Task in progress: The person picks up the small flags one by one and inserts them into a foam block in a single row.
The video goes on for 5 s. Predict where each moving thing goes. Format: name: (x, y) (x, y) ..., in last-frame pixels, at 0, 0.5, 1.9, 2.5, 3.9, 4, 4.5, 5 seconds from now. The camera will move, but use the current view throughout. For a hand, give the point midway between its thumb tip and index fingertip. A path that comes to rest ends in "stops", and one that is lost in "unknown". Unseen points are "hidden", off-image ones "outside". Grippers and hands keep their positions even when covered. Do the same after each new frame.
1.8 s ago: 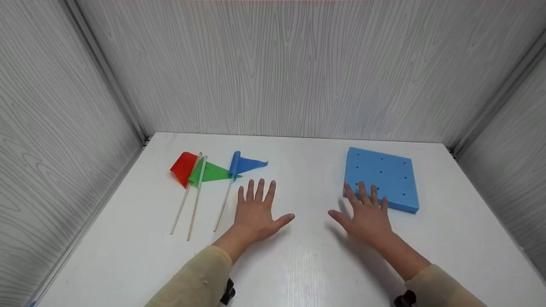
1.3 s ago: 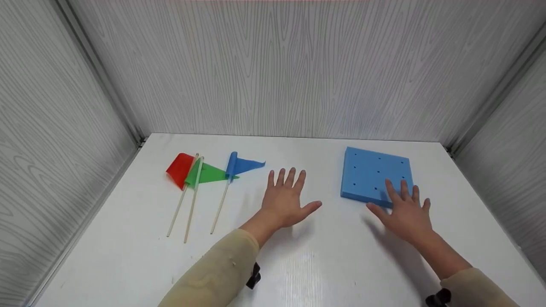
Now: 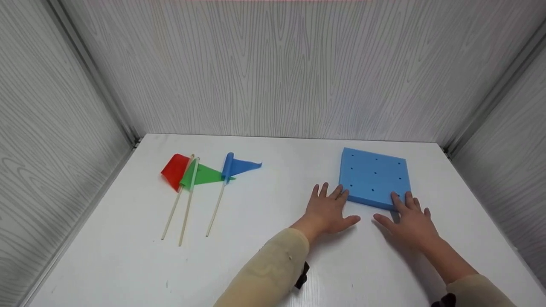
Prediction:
blue foam block with holes: (375, 178) (361, 180) (303, 189) stops
right hand: (381, 201) (367, 203) (312, 214) (324, 201) unknown

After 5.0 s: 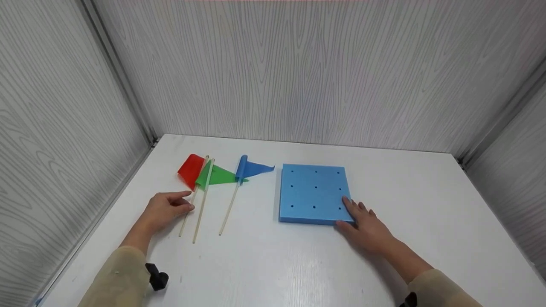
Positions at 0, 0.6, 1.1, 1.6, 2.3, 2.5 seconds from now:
red flag on a stick: (195, 176) (195, 176) (194, 175) (194, 174) (189, 169) (195, 158)
left hand: (190, 196) (193, 202) (192, 201) (190, 199) (179, 186) (178, 177)

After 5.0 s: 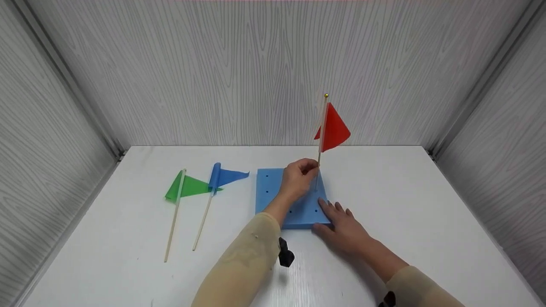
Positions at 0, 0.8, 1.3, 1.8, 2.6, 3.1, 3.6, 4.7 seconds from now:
red flag on a stick: (328, 138) (330, 142) (331, 144) (340, 146) (358, 152) (337, 139) (325, 139) (322, 140)

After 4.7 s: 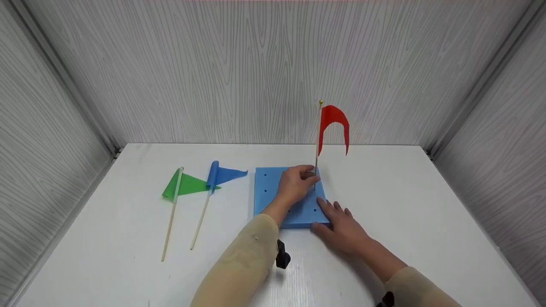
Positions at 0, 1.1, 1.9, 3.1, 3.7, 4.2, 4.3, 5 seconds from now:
green flag on a stick: (179, 190) (179, 190) (179, 190) (178, 190) (179, 190) (177, 191) (177, 191) (180, 168)
left hand: (313, 168) (180, 172) (173, 204) (175, 210) (174, 210) (171, 207) (171, 207) (168, 179)

